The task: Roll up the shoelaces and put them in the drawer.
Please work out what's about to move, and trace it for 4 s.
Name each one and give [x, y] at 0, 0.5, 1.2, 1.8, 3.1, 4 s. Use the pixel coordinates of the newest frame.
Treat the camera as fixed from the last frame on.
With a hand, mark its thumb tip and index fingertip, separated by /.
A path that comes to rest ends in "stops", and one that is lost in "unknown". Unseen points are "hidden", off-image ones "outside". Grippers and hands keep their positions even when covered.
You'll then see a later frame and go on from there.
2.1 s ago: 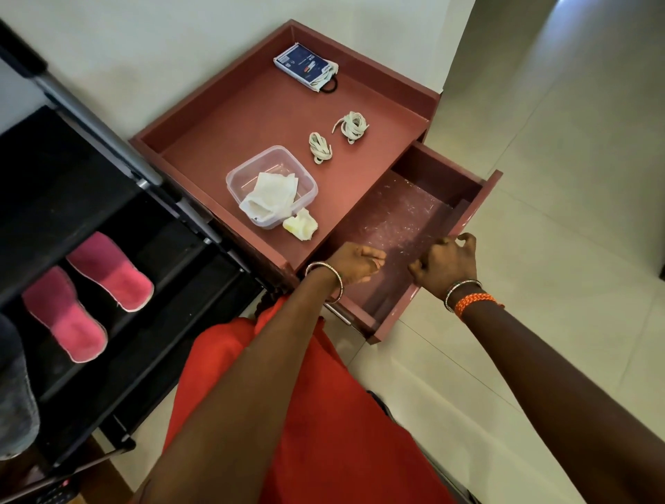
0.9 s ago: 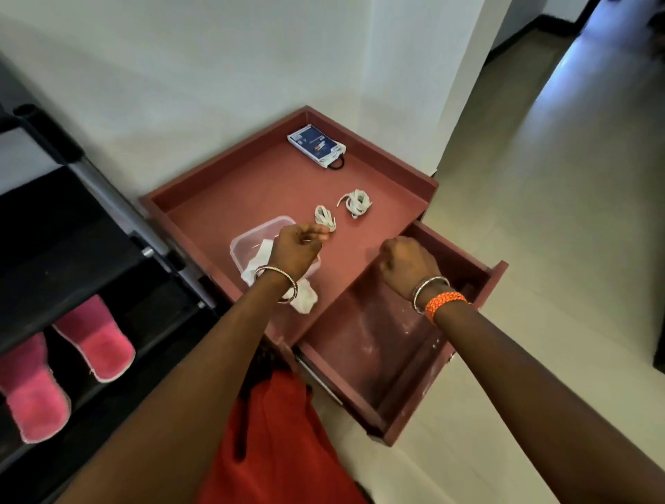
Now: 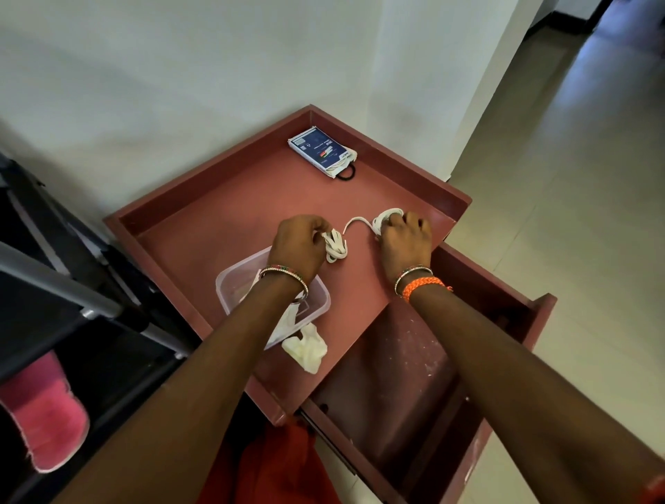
large coiled white shoelace: [387, 220] [405, 242] [416, 270] [422, 333] [411, 302] [411, 302]
left hand: [311, 231]/[327, 224] [371, 276]/[381, 288] [390, 279]/[400, 276] [411, 343]/[421, 338] [413, 298]/[431, 292] [289, 259]/[313, 245]
right hand: [389, 233]/[390, 229] [404, 253]/[406, 250] [414, 255]/[404, 270] [425, 325]/[420, 329] [449, 273]/[444, 265] [349, 254]/[347, 246]

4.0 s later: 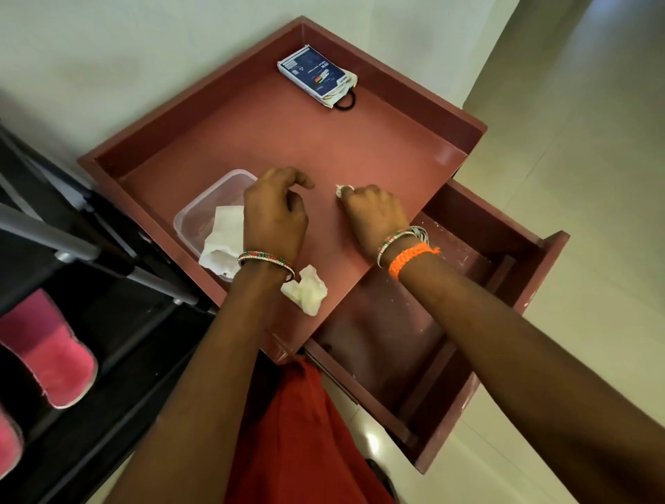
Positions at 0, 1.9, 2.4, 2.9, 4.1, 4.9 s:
small bundled white shoelace: [344, 192] [382, 283] stops
blue and white packet: [317, 76] [317, 76] [313, 75] [338, 151] [361, 347] [378, 377]
left hand: [282, 197]/[308, 181] [317, 160]/[309, 135] [289, 166]/[289, 137] [294, 165]/[288, 162] [347, 336]/[343, 329] [476, 438]/[471, 372]
right hand: [349, 191]/[347, 184] [329, 158]/[344, 109] [310, 114]/[321, 81] [339, 184]/[365, 150] [374, 366]/[374, 324] [470, 379]/[486, 354]

